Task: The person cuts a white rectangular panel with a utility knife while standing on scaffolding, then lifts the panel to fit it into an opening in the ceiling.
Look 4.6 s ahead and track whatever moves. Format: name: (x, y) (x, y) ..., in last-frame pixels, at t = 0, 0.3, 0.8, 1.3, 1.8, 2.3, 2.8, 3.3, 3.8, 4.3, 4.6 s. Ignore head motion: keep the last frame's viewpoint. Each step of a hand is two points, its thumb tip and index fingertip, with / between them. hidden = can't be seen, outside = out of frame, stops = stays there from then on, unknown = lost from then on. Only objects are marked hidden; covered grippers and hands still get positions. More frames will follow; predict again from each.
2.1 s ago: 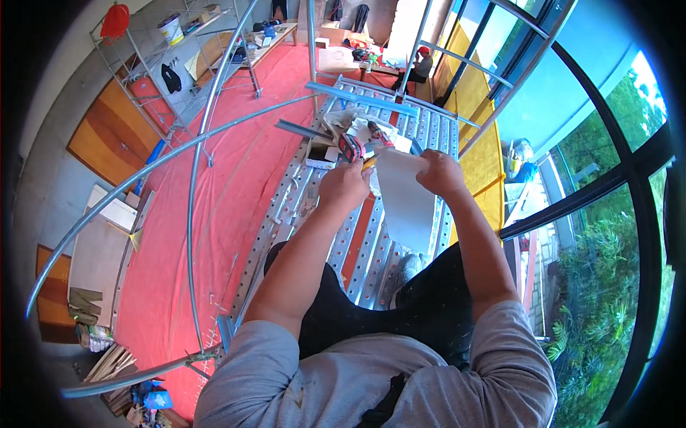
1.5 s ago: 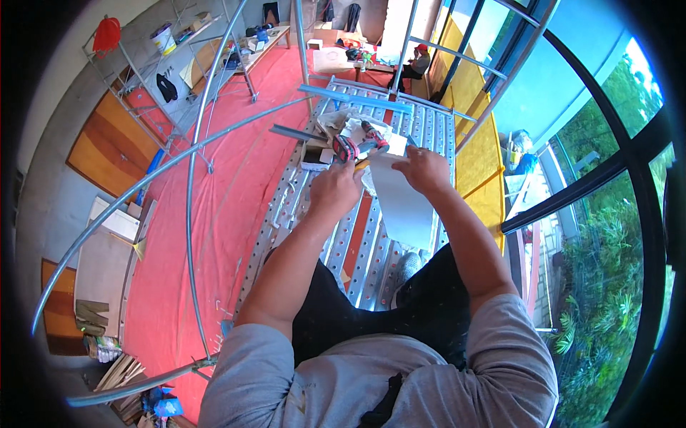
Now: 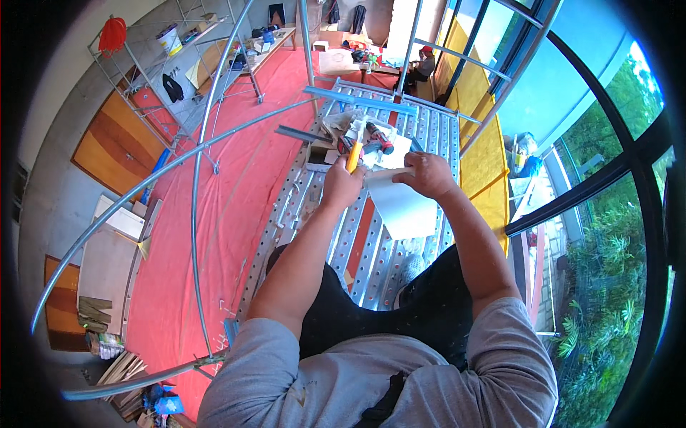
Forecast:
white rectangular panel: (404, 207) (411, 205) (407, 203) (417, 203) (402, 207) (399, 208) (407, 205) (403, 205) (402, 205) (397, 210) (394, 210)
yellow utility knife: (355, 155) (372, 174) (366, 169) (316, 162) (354, 160) (356, 159) (349, 157) (358, 159) stops
left hand: (367, 165)/(356, 162) (371, 177)/(358, 174) (364, 176)/(352, 175) (324, 171)/(312, 176) (362, 168)/(351, 167) (368, 174)/(357, 167) (356, 164)/(346, 158) (365, 171)/(353, 161) (369, 168)/(359, 160) (376, 171)/(369, 166) (372, 171)/(365, 168)
right hand: (396, 177)/(410, 168) (407, 167)/(419, 164) (402, 167)/(412, 162) (417, 163)/(426, 160) (397, 179)/(406, 171) (391, 181)/(401, 173) (403, 171)/(411, 165) (396, 173)/(405, 167) (402, 173)/(413, 168) (385, 174)/(392, 170) (382, 174)/(391, 171)

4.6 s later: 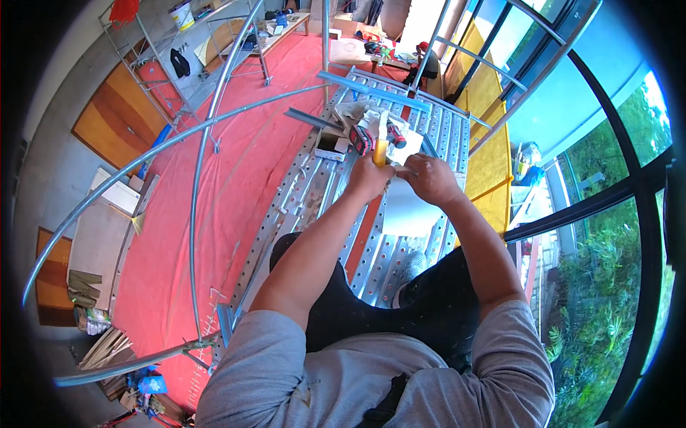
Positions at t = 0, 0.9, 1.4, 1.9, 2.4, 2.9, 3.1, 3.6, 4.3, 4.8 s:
white rectangular panel: (411, 207) (413, 207) (414, 207) (415, 207) (412, 207) (434, 205) stops
yellow utility knife: (381, 151) (387, 157) (383, 159) (390, 158) (386, 160) (412, 179) (414, 184) (412, 188) (414, 187) (404, 181)
left hand: (391, 165)/(384, 161) (392, 166)/(384, 155) (388, 174)/(380, 166) (396, 166)/(387, 156) (390, 177)/(383, 168) (415, 187)/(405, 184) (417, 193)/(408, 188) (414, 197)/(405, 192) (417, 194)/(407, 191) (405, 186)/(398, 181)
right hand: (402, 169)/(411, 167) (404, 165)/(415, 165) (404, 168)/(415, 167) (409, 164)/(420, 163) (406, 165)/(416, 164) (434, 161)/(444, 159) (431, 161)/(441, 159) (432, 165)/(443, 160) (438, 169)/(450, 161) (439, 171)/(449, 162)

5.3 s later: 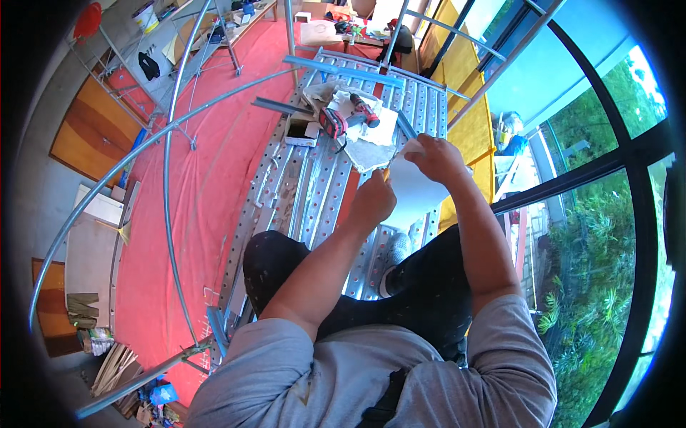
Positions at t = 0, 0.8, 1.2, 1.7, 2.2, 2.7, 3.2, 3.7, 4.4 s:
white rectangular panel: (414, 192) (412, 193) (405, 194) (401, 194) (405, 195) (404, 193) (408, 192) (410, 180) (394, 159)
yellow utility knife: (386, 173) (373, 165) (377, 160) (359, 165) (376, 162) (340, 142) (257, 277) hidden hidden
left hand: (390, 179)/(381, 177) (377, 173)/(369, 165) (382, 166)/(376, 157) (371, 168)/(363, 163) (381, 168)/(375, 159) (348, 146)/(341, 147) (260, 284)/(253, 278) (272, 189)/(270, 177) (396, 160)/(391, 154)
right hand: (409, 153)/(419, 141) (414, 154)/(424, 142) (404, 160)/(415, 149) (403, 158)/(413, 147) (405, 159)/(415, 148) (410, 154)/(420, 143) (423, 154)/(432, 144) (397, 152)/(398, 153) (398, 143)/(401, 131)

